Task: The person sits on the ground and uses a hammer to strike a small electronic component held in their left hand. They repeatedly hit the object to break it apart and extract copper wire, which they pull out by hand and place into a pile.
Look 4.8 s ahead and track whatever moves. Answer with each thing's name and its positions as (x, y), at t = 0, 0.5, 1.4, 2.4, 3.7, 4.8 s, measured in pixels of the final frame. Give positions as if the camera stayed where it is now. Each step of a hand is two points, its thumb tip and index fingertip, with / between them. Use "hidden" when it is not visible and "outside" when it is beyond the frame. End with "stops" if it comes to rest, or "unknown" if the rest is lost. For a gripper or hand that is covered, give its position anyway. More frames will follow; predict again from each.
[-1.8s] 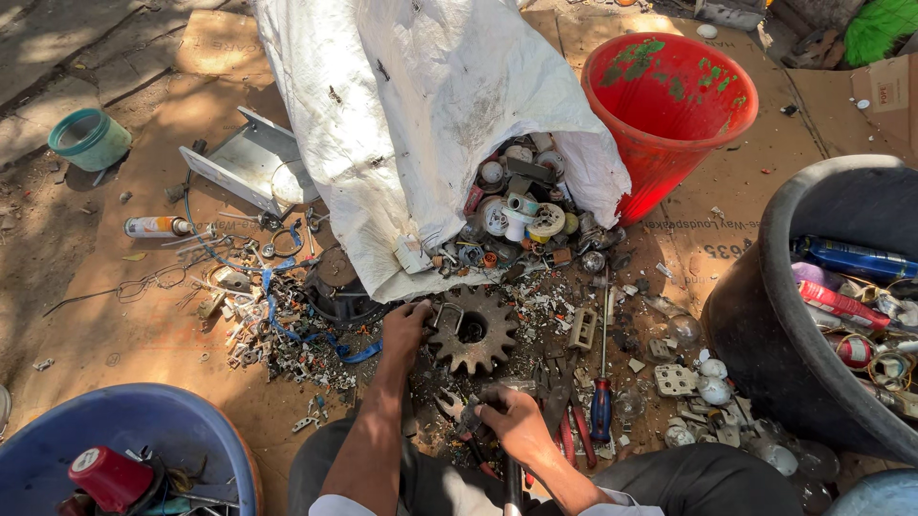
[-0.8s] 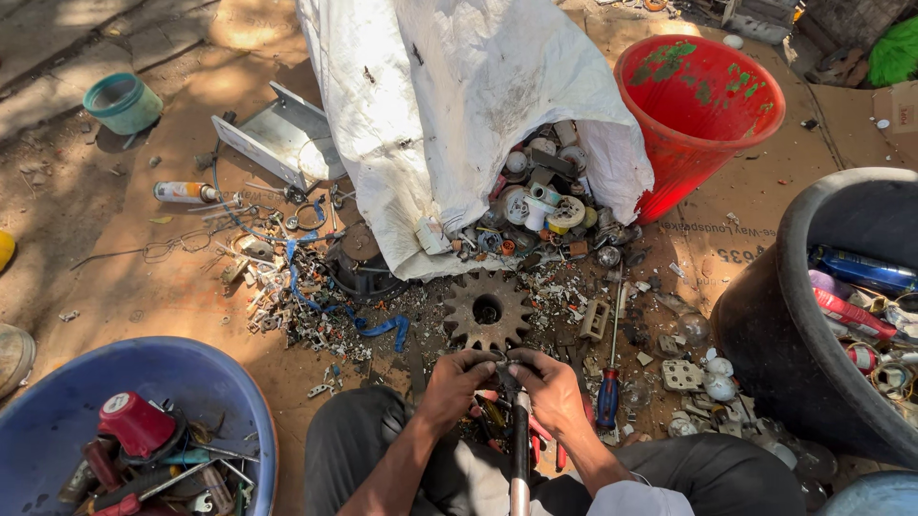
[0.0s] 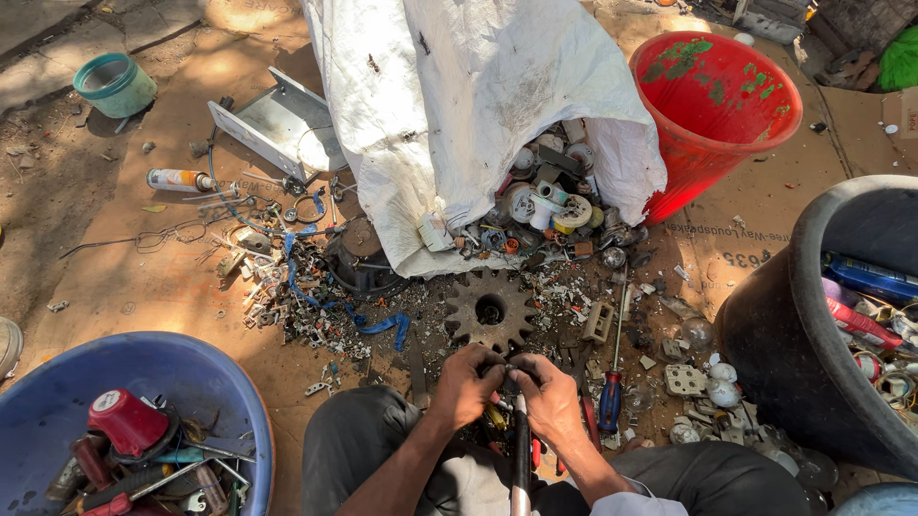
small grey metal casing: (511, 373) (516, 370) (517, 372) (534, 374) (517, 375) (546, 369)
left hand: (500, 370)/(501, 367) (505, 366)/(501, 366) (506, 359)/(501, 367) (486, 359)/(480, 358) (506, 358)/(512, 365) (482, 347)/(486, 349)
right hand: (517, 374)/(516, 363) (526, 370)/(524, 357) (527, 367)/(526, 356) (543, 361)/(534, 350) (518, 370)/(523, 368) (543, 368)/(536, 361)

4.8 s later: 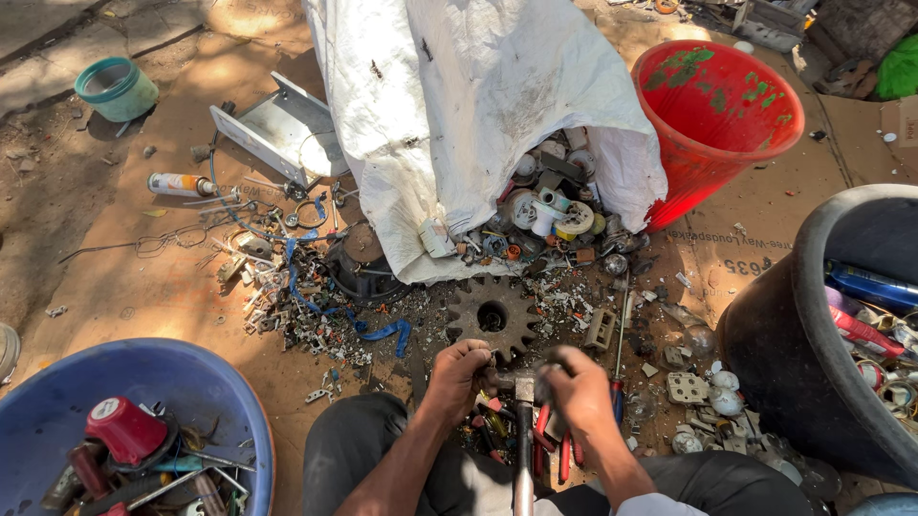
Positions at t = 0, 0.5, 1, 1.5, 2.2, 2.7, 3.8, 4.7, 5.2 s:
small grey metal casing: (549, 373) (502, 380) (447, 389) (507, 400) (707, 351) (916, 411) hidden hidden hidden
small metal ring piece: (488, 360) (442, 377) (427, 394) hidden hidden hidden hidden hidden hidden
small motor rotor with shaft: hidden hidden hidden hidden hidden hidden (556, 260) (479, 334) (476, 327)
left hand: (486, 350)/(490, 353) (433, 347)/(427, 362) (423, 372)/(424, 393) (491, 379)/(510, 386) (416, 344)/(416, 342) (438, 348)/(434, 351) (438, 327)/(436, 321) (463, 342)/(459, 334) (458, 341)/(454, 328)
right hand: (547, 372)/(539, 365) (531, 413)/(504, 391) (462, 370)/(457, 365) (529, 378)/(511, 372) (767, 344)/(721, 329) (606, 337)/(606, 317) (548, 271)/(553, 260) (524, 367)/(530, 345) (528, 410)/(529, 414)

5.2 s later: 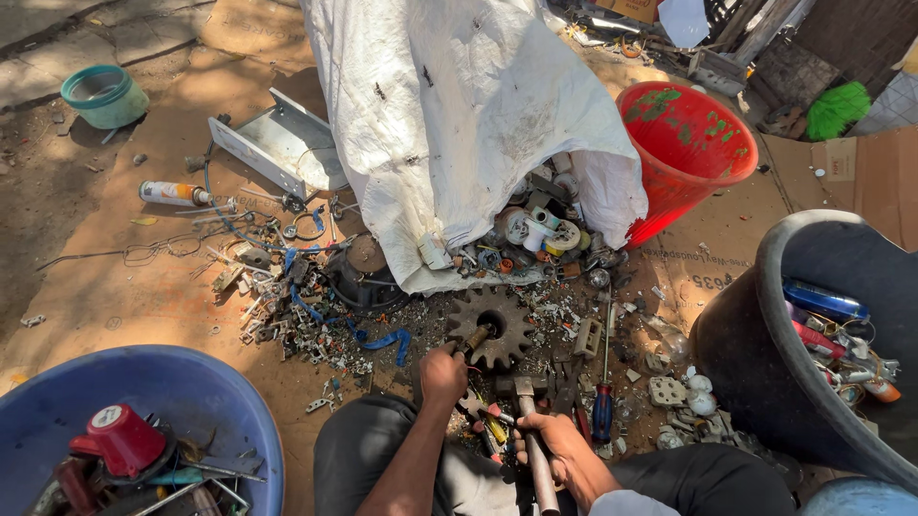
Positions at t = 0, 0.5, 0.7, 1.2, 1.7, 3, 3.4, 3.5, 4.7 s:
metal-handled hammer: (532, 430) (537, 362) (501, 355) (569, 384) (678, 384) (520, 346) (523, 340) (529, 334) (481, 348)
left hand: (459, 352)/(453, 340) (455, 365)/(451, 346) (452, 369)/(448, 349) (448, 361)/(449, 348) (449, 366)/(448, 344) (440, 359)/(442, 343) (436, 352)/(436, 346) stops
right hand: (524, 419)/(524, 423) (530, 390)/(550, 353) (505, 388)/(513, 360) (502, 376)/(507, 368) (578, 396)/(576, 374) (513, 377)/(524, 376) (518, 376)/(531, 366) (515, 368)/(526, 358) (483, 377)/(499, 383)

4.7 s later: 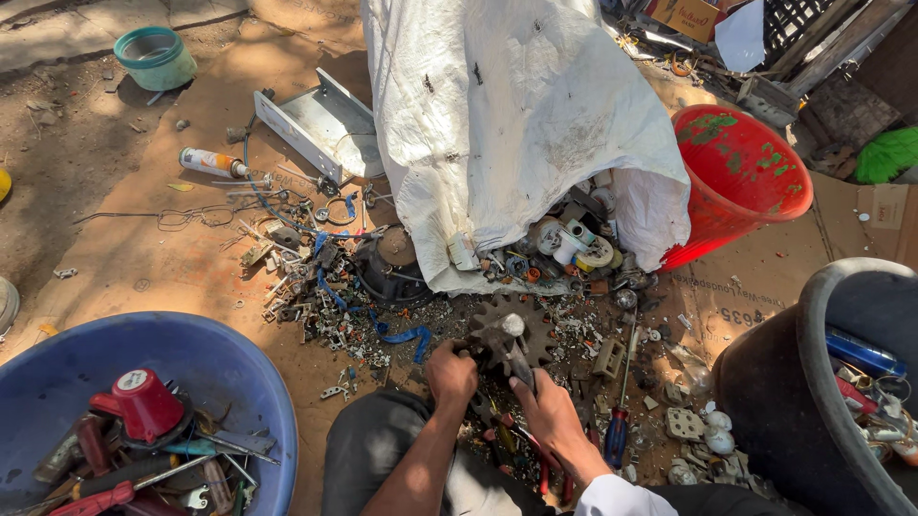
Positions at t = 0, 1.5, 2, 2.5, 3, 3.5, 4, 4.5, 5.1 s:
metal-handled hammer: (516, 355) (584, 444) (573, 443) (572, 444) (567, 432) (563, 430) (565, 428) (603, 340) (605, 333)
small motor rotor with shaft: hidden (507, 350) (507, 350) (507, 350) (513, 310) (517, 310) (521, 319) (525, 329) (528, 329)
left hand: (464, 352)/(465, 345) (489, 329)/(486, 327) (482, 372)/(464, 374) (487, 350)/(485, 354) (534, 307)/(531, 326) (541, 312)/(534, 328) (547, 320)/(534, 339) (547, 332)/(536, 339) (556, 329)/(545, 335)
right hand: (515, 386)/(529, 394) (572, 437)/(574, 449) (561, 437)/(561, 450) (562, 438)/(559, 447) (554, 435)/(543, 441) (552, 435)/(546, 442) (553, 435)/(544, 440) (614, 394)/(622, 374) (600, 367)/(613, 351)

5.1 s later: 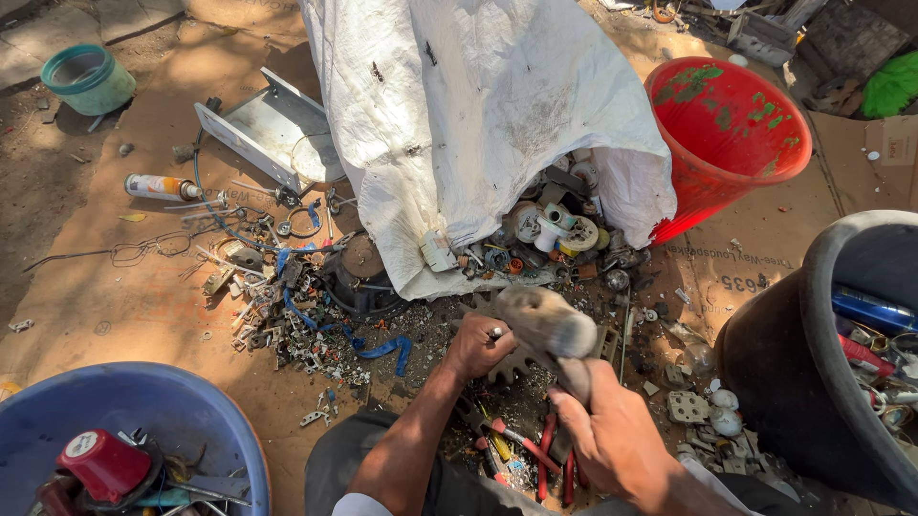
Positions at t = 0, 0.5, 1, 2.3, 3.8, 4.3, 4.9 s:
metal-handled hammer: (556, 344) (578, 327) (572, 332) (526, 361) (514, 359) (596, 358) (582, 407)
small motor rotor with shaft: (493, 335) (483, 329) (487, 340) (473, 355) hidden (479, 348) (489, 319)
left hand: (522, 332)/(513, 339) (511, 328)/(496, 347) (512, 334)/(499, 350) (505, 335)/(495, 346) (514, 353)/(502, 359) (503, 345)/(496, 357) (504, 329)/(509, 318)
right hand: (551, 384)/(569, 361) (575, 385)/(591, 363) (576, 393)/(588, 355) (550, 408)/(564, 398) (559, 405)/(579, 381) (590, 426)/(592, 406) (577, 442)/(565, 447)

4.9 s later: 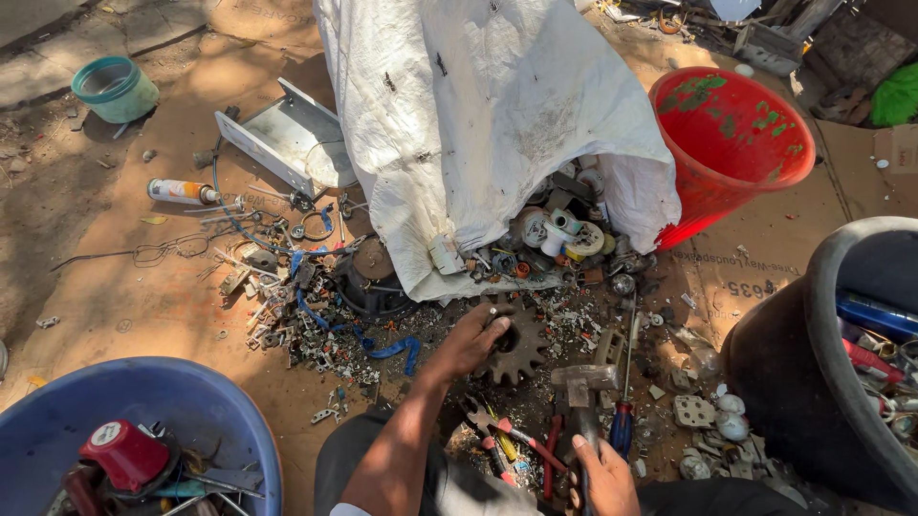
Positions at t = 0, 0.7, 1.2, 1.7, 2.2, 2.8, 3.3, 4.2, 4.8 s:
metal-handled hammer: (584, 404) (572, 395) (523, 334) (515, 334) (550, 327) (509, 340) (524, 350) (713, 344) (513, 335)
left hand: (507, 325)/(511, 315) (514, 323)/(494, 336) (514, 324)/(513, 317) (504, 319)/(493, 327) (503, 320)/(492, 330) (494, 327)/(494, 319) (493, 327)/(498, 318) (497, 303)/(485, 319) (489, 321)/(483, 325)
right hand: (578, 438)/(567, 444) (566, 427)/(556, 432) (538, 382)/(556, 383) (551, 374)/(569, 348) (550, 382)/(572, 368) (525, 371)/(545, 361) (553, 386)/(570, 375) (567, 375)/(578, 351) (534, 385)/(555, 372)

